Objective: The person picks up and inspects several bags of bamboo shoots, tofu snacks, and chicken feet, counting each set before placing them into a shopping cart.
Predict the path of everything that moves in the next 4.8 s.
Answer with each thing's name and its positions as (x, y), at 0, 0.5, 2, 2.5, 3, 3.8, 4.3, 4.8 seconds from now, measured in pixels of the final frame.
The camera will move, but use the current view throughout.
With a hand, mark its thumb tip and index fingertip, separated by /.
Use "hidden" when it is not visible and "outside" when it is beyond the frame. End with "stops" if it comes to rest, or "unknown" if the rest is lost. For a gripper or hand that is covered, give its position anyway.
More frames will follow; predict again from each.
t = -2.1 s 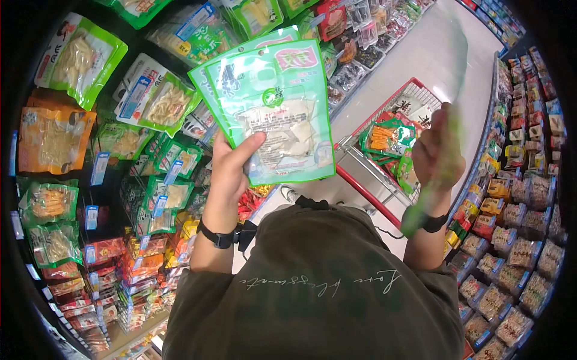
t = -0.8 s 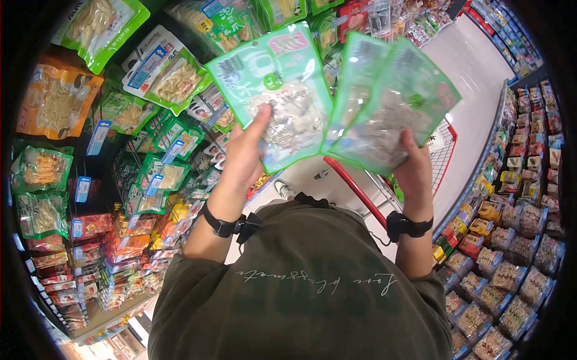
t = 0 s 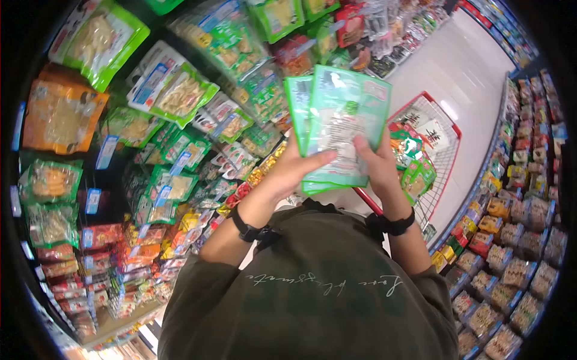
bunch of bright green snack bags: (340, 128) (320, 136) (337, 105) (319, 126) (411, 162) (416, 179) stops
left hand: (331, 154)/(322, 122) (328, 153)/(319, 131) (368, 177)/(354, 122) (318, 147)/(312, 128) (287, 151)/(295, 140) (245, 149)/(248, 143) (168, 120)/(155, 123) (174, 95)/(155, 104)
right hand: (358, 137)/(366, 121) (348, 161)/(375, 121) (362, 157)/(378, 133) (364, 160)/(380, 130) (421, 178)/(425, 171) (422, 197)/(421, 195) (425, 159)/(417, 147) (355, 120)/(352, 119)

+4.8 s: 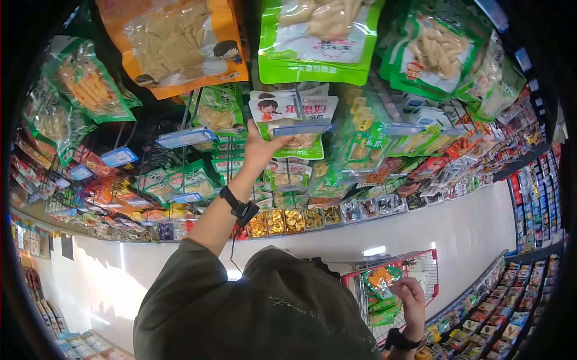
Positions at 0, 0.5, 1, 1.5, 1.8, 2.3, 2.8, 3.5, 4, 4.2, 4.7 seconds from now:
bunch of white-green Lexifu chicken feet bags: (293, 124) (292, 134) (291, 150) (290, 158) (290, 163) (294, 183) (351, 204) (377, 210) (384, 215) (385, 217) (398, 222)
left hand: (289, 136)/(260, 118) (289, 147)/(282, 133) (287, 173)/(278, 154) (285, 182)/(276, 153) (286, 189)/(275, 158) (287, 217)/(278, 185) (349, 221)/(347, 203) (356, 206)/(358, 197) (360, 208)/(361, 200) (360, 208)/(361, 201) (376, 217)/(377, 209)
right hand: (403, 287)/(400, 282) (373, 220)/(370, 216) (369, 221)/(365, 214) (371, 221)/(367, 215) (371, 226)/(366, 220) (376, 228)/(370, 223) (357, 237)/(369, 208) (416, 241)/(420, 230) (450, 253)/(443, 237) (446, 256)/(439, 238) (419, 242)/(415, 234)

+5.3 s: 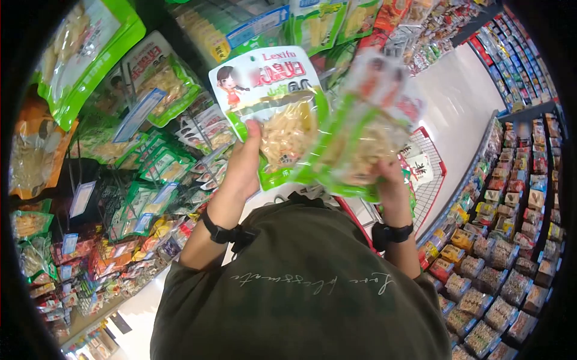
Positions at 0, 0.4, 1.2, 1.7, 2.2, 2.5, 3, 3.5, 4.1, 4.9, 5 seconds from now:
bunch of white-green Lexifu chicken feet bags: (361, 126) (438, 160) (430, 176) (348, 160) (354, 162) (380, 172) (413, 176) (397, 175) (433, 142) stops
left hand: (257, 119)/(276, 119) (234, 135)/(243, 140) (268, 132)/(284, 137) (312, 142)/(328, 150) (385, 190)/(380, 166) (407, 193)/(400, 173) (368, 173)/(359, 172) (374, 192)/(362, 189) (391, 192)/(384, 193) (288, 81)/(279, 74) (285, 85)/(276, 78)
right hand: (380, 162)/(373, 145) (409, 155)/(403, 158) (416, 169)/(416, 172) (367, 181)/(376, 162) (391, 199)/(410, 179) (418, 205)/(412, 188) (435, 194)/(432, 188) (404, 201)/(404, 203) (422, 213)/(419, 209) (423, 145)/(422, 138) (411, 121)/(406, 115)

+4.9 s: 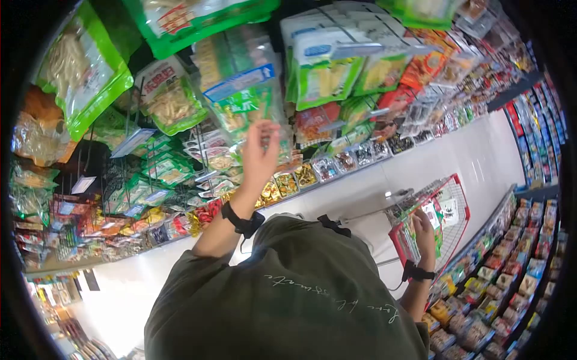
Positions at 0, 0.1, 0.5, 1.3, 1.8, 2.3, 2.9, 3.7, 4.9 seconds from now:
bunch of clear green-printed chicken feet bags: (245, 103) (245, 103) (251, 108) (254, 116) (258, 130) (353, 185) (395, 205) (431, 236) (451, 236)
left hand: (276, 133)/(271, 124) (271, 138)/(265, 128) (245, 129)/(202, 101) (254, 135)/(224, 109) (273, 191)/(254, 149) (325, 213)/(318, 153) (380, 210)/(377, 183) (430, 243)/(420, 213) (417, 229)/(407, 207)
right hand: (414, 220)/(417, 212) (403, 196)/(401, 188) (291, 136)/(293, 102) (262, 132)/(268, 98) (285, 186)/(293, 116) (377, 202)/(366, 181) (425, 216)/(409, 212) (451, 250)/(451, 243) (493, 263)/(492, 250)

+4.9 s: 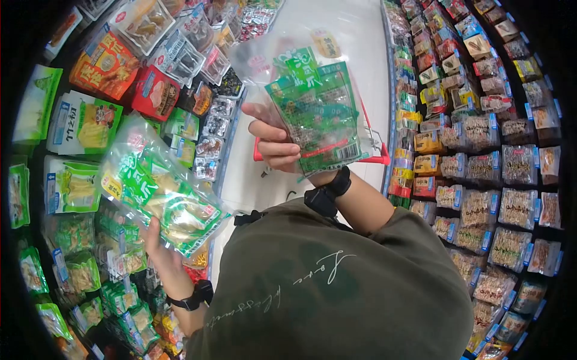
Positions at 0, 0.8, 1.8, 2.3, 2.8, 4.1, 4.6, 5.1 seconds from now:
bunch of clear green-printed chicken feet bags: (164, 189) (192, 175) (120, 214) (121, 223) (118, 229) (243, 128) (296, 99) (326, 90)
left hand: (150, 218)/(148, 201) (177, 201)/(154, 186) (128, 223)/(135, 196) (128, 219)/(129, 217) (129, 224)/(133, 221) (227, 127)/(211, 125) (220, 92)/(229, 95) (189, 112)/(198, 114)
right hand: (291, 104)/(243, 109) (210, 163)/(211, 151) (256, 120)/(212, 130) (250, 122)/(212, 130) (252, 123)/(215, 131) (253, 137)/(259, 113) (317, 104)/(306, 108) (332, 92)/(337, 92)

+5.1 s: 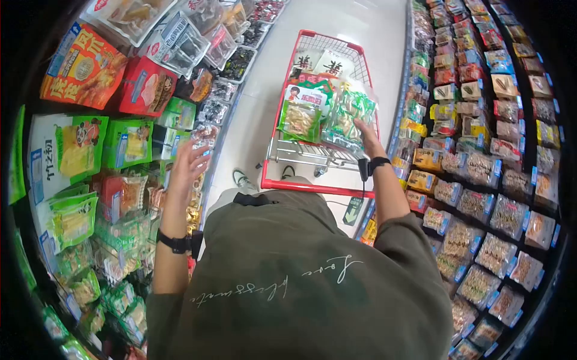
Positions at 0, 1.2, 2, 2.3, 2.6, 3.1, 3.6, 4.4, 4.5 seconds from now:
bunch of clear green-printed chicken feet bags: (349, 115) (307, 102) stops
bunch of panda-print bamboo shoot bags: (70, 220) (70, 220) (62, 212) (63, 218) (65, 220) (71, 230) (87, 229) (132, 169) (138, 164)
left hand: (193, 145)/(202, 141) (85, 223)/(82, 225) (68, 226)/(55, 243) (68, 236)/(61, 240) (69, 237)/(61, 231) (79, 246)/(67, 238) (97, 253)/(84, 235) (106, 190)/(125, 173) (110, 185)/(128, 168)
right hand: (355, 121)/(358, 116) (204, 90)/(191, 73) (71, 216)/(64, 197) (72, 222)/(63, 208) (69, 230)/(60, 210) (75, 246)/(61, 227) (98, 246)/(80, 221) (126, 169)/(132, 157) (133, 161)/(140, 151)

